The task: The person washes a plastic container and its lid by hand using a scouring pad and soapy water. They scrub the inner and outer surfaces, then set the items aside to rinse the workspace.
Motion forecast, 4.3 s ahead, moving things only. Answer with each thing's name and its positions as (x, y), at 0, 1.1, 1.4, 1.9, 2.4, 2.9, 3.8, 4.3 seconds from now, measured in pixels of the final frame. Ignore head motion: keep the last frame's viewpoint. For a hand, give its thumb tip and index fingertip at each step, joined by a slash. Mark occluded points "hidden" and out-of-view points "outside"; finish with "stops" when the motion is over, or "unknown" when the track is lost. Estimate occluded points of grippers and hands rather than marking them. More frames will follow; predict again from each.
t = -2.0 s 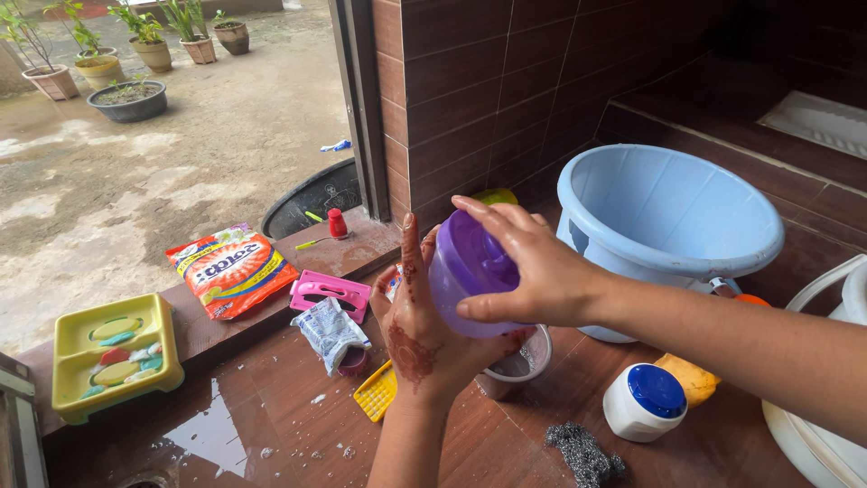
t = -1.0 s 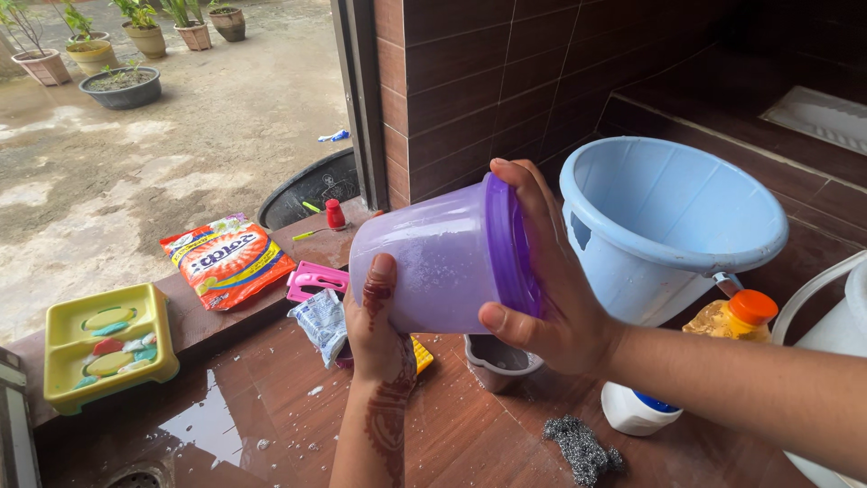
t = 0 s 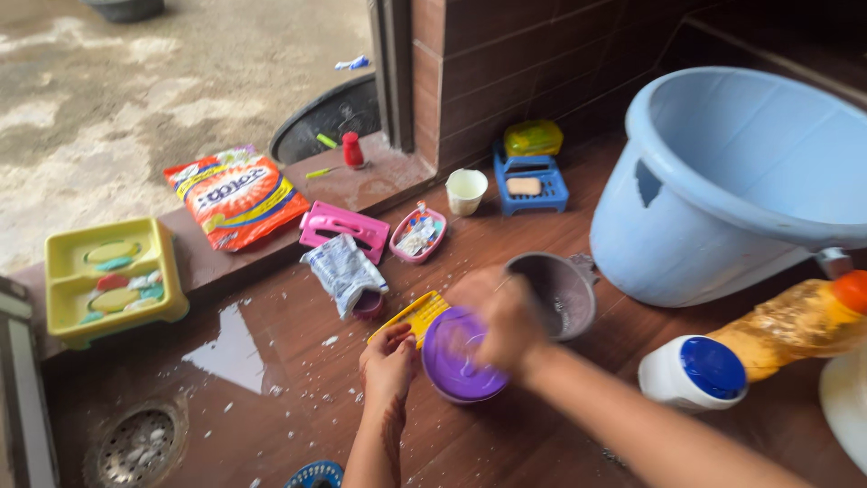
purple lidded plastic container: (463, 358) (480, 357) (485, 355) (473, 346) (465, 340) (467, 345) (471, 365) (468, 345)
steel wool scouring pad: (628, 426) (628, 426) (593, 422) (511, 353) (553, 360) (490, 356) (520, 344) (506, 337)
left hand: (411, 337)/(410, 328) (474, 328)/(470, 303) (496, 398)/(475, 307) (504, 404)/(431, 293) (498, 389)/(418, 292) (499, 392)/(419, 288) (450, 393)/(471, 286) (441, 331)/(442, 290)
right hand: (451, 332)/(456, 303) (577, 390)/(570, 370) (594, 427)/(592, 399) (508, 357)/(511, 343) (483, 356)/(481, 349) (487, 363)/(493, 348) (501, 324)/(508, 311) (499, 330)/(495, 304)

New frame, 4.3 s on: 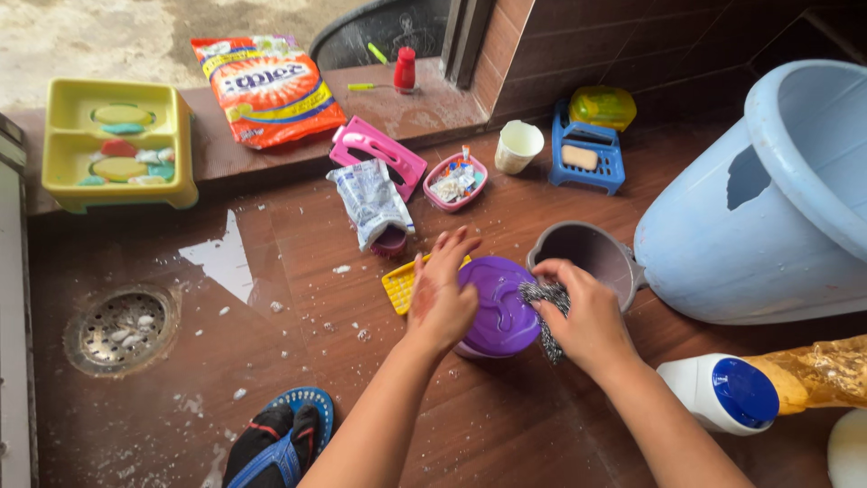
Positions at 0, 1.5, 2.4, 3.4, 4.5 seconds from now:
purple lidded plastic container: (497, 309) (513, 310) (514, 308) (516, 311) (519, 302)
steel wool scouring pad: (547, 312) (528, 349) (544, 360) hidden hidden
left hand: (467, 288)/(479, 245) (500, 282)/(505, 260) stops
right hand: (536, 302)/(539, 274) (539, 344)/(530, 327) (536, 344)/(526, 334) (566, 336)/(541, 329) (525, 345)/(505, 344)

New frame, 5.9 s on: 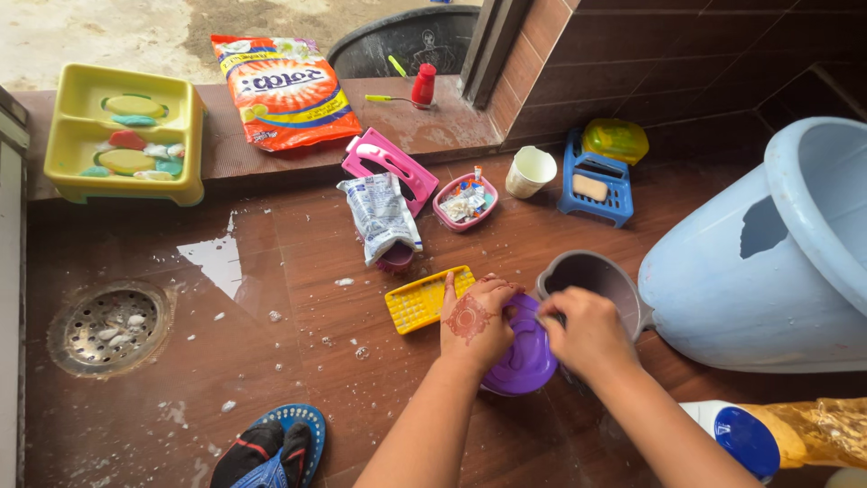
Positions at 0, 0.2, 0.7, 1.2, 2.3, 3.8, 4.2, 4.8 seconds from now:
purple lidded plastic container: (522, 348) (523, 350) (520, 350) (525, 354) (515, 354) (496, 353) (511, 335) (498, 339)
steel wool scouring pad: (570, 371) (572, 373) (575, 377) hidden (524, 300) (512, 322) (517, 367) hidden
left hand: (511, 314)/(523, 295) (510, 312)/(522, 294) (512, 315)/(524, 297) (514, 306)/(527, 296) (498, 285)/(483, 245) (504, 419)/(474, 293) (506, 404)/(495, 294) (505, 401)/(495, 292)
right hand: (542, 319)/(544, 312) (540, 311)/(542, 304) (545, 321)/(549, 314) (547, 324)/(549, 314) (505, 303)/(508, 291) (500, 324)/(501, 302) (507, 373)/(503, 357) (487, 337)/(488, 329)

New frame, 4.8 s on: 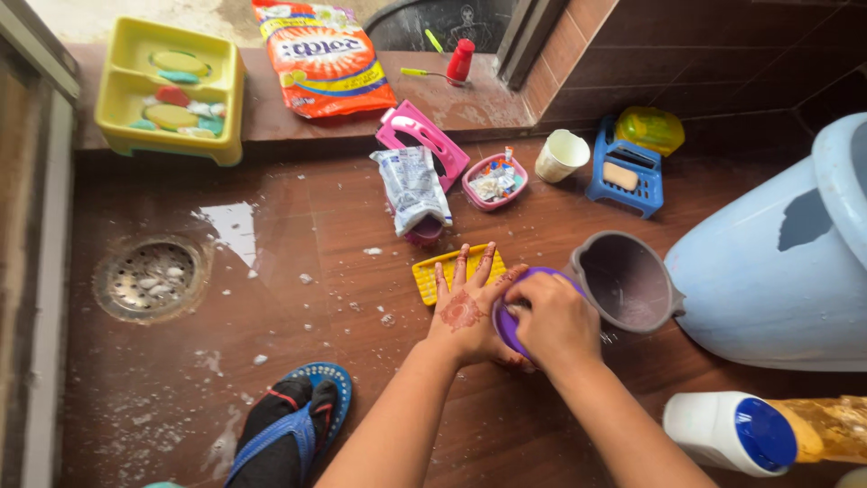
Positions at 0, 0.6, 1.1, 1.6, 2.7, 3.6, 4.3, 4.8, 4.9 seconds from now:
purple lidded plastic container: (522, 312) (535, 319) (539, 314) (537, 310) (537, 326) (534, 323) (546, 324) (475, 348) (478, 348)
steel wool scouring pad: hidden hidden (559, 344) (539, 331) (593, 358) (548, 330) (611, 384) (519, 413) (524, 414)
left hand: (525, 370)/(522, 266) (517, 376)/(521, 268) (513, 378)/(534, 263) (507, 371)/(535, 266) (523, 359)/(532, 267) (515, 356)/(543, 274) (523, 337)/(539, 264) (428, 373)/(450, 314) (431, 373)/(448, 316)
right hand: (512, 308)/(514, 301) (548, 363)/(542, 348) (533, 340)/(538, 329) (523, 331)/(522, 316) (574, 333)/(575, 316) (536, 335)/(539, 324) (597, 327)/(612, 317) (488, 380)/(518, 359) (488, 376)/(517, 357)

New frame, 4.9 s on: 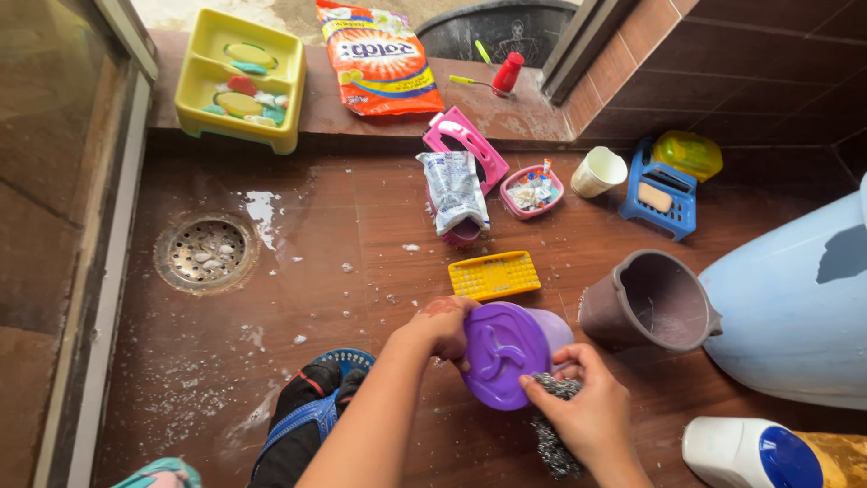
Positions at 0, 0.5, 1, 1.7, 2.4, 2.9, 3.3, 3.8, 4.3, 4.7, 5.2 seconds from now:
purple lidded plastic container: (512, 352) (585, 349) (592, 349) (600, 361) (604, 347) (617, 355) (611, 347) stops
steel wool scouring pad: (557, 422) (651, 423) (633, 401) (650, 377) (621, 354) (633, 413) (642, 397) (650, 402) (635, 443) (623, 478) hidden
left hand: (465, 371)/(483, 318) (551, 349)/(583, 295) (568, 346)/(600, 295) (589, 357)/(610, 305) (609, 406)/(597, 287) (602, 421)/(599, 301) (606, 411)/(587, 288) stops
right hand: (523, 380)/(553, 365) (617, 372)/(634, 360) (591, 365)/(600, 330) (644, 396)/(639, 361) (606, 362)/(612, 343) (618, 377)/(635, 368) (626, 357)/(637, 341) (645, 377)/(649, 358) (646, 418)/(614, 356) (628, 413)/(616, 350) (636, 435)/(605, 361)

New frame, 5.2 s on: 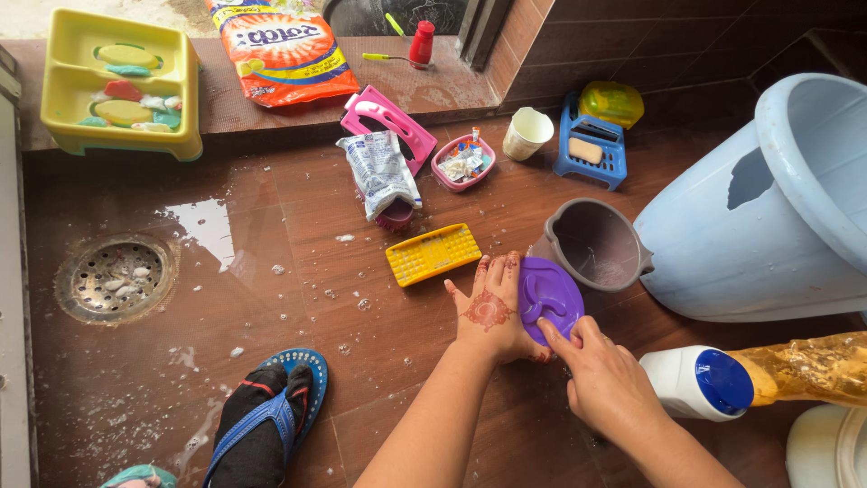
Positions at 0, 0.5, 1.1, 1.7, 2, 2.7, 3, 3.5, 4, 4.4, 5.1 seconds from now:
steel wool scouring pad: hidden hidden (595, 358) (568, 329) (557, 317) (591, 363) (593, 340) (625, 299) (562, 322) stops
left hand: (548, 362)/(511, 253) (548, 360)/(511, 250) (549, 367)/(518, 251) (548, 361)/(515, 248) (546, 360)/(515, 248) (548, 369)/(508, 252) (551, 373)/(521, 244) (555, 358)/(531, 238) (554, 359)/(524, 229) stops
right hand: (576, 382)/(540, 318) (571, 366)/(547, 308) (583, 321)/(574, 283) (557, 322)/(530, 301) (557, 327)/(529, 303) (593, 328)/(599, 296) (592, 318)/(588, 295) (545, 284)/(540, 261) (557, 319)/(562, 293) (551, 313)/(576, 275) (551, 314)/(582, 282)

